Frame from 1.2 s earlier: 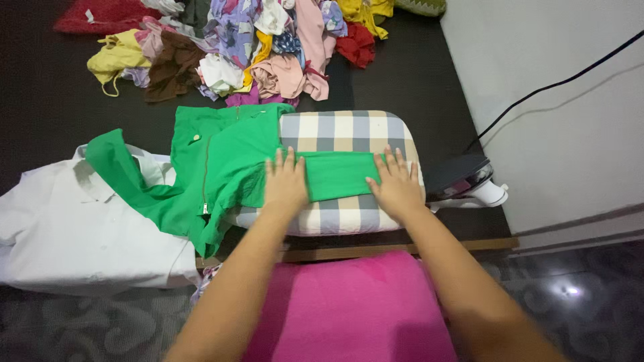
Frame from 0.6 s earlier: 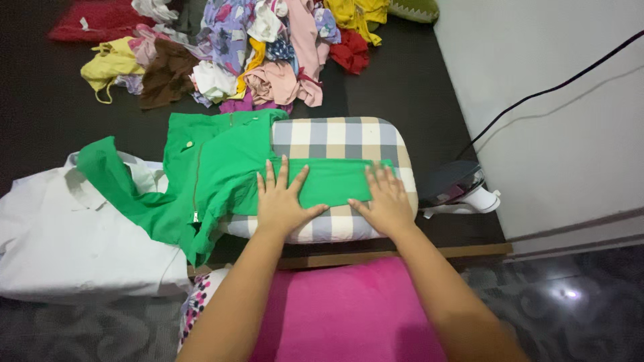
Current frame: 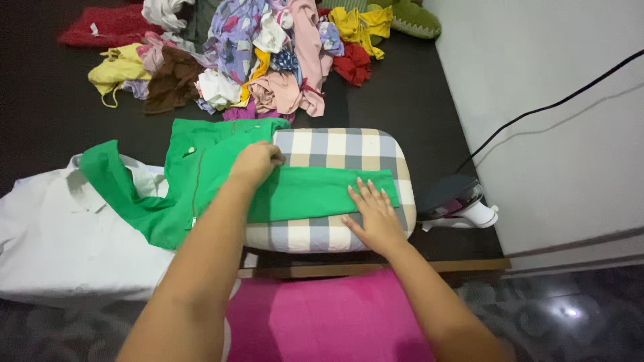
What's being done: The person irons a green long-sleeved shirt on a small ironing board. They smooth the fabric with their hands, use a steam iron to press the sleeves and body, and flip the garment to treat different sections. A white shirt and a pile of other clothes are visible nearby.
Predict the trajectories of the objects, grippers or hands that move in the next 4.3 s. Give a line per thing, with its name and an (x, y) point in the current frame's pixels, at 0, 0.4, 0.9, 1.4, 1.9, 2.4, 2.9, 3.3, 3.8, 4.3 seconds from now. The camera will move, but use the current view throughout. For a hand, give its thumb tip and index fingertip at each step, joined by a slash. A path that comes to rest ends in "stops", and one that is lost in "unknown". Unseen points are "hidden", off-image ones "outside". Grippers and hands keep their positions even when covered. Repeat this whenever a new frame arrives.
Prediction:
white corded steam iron: (457, 205) (457, 205) (457, 205) (457, 205) (457, 205) (457, 205) (458, 202) (407, 170) (337, 177) (332, 176)
left hand: (279, 164)/(279, 160) (277, 170)/(274, 160) (288, 167)/(290, 158) (295, 196)/(292, 167) (309, 213)/(303, 172) (365, 215)/(353, 178) (302, 215)/(299, 206) (277, 222)/(274, 208) (276, 222)/(275, 216) (264, 175)/(245, 154)
right hand: (342, 218)/(350, 188) (343, 218)/(351, 187) (344, 218)/(351, 187) (292, 198)/(285, 170) (348, 193)/(362, 166) (449, 232)/(467, 222) (458, 210)/(464, 204) (407, 173)/(423, 142) (320, 184)/(325, 159) (319, 189)/(321, 161)

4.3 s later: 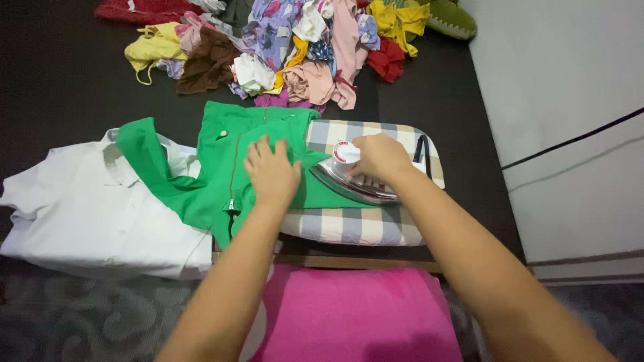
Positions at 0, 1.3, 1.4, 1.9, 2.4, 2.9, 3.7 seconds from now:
green long-sleeved zip shirt: (248, 169) (248, 169) (248, 169) (248, 169) (248, 169) (258, 162) (262, 162)
white corded steam iron: (367, 172) (343, 182) (348, 180) (342, 184) (332, 182) (378, 185) (335, 189)
left hand: (297, 166)/(282, 143) (285, 183)/(289, 147) (284, 184)/(286, 149) (279, 183)/(286, 150) (277, 179)/(288, 152) (276, 183)/(258, 179) (269, 180)/(255, 179)
right hand: (353, 184)/(357, 156) (334, 196)/(338, 169) (332, 190)/(338, 162) (330, 197)/(334, 170) (321, 198)/(324, 170) (360, 194)/(367, 166) (321, 202)/(328, 175)

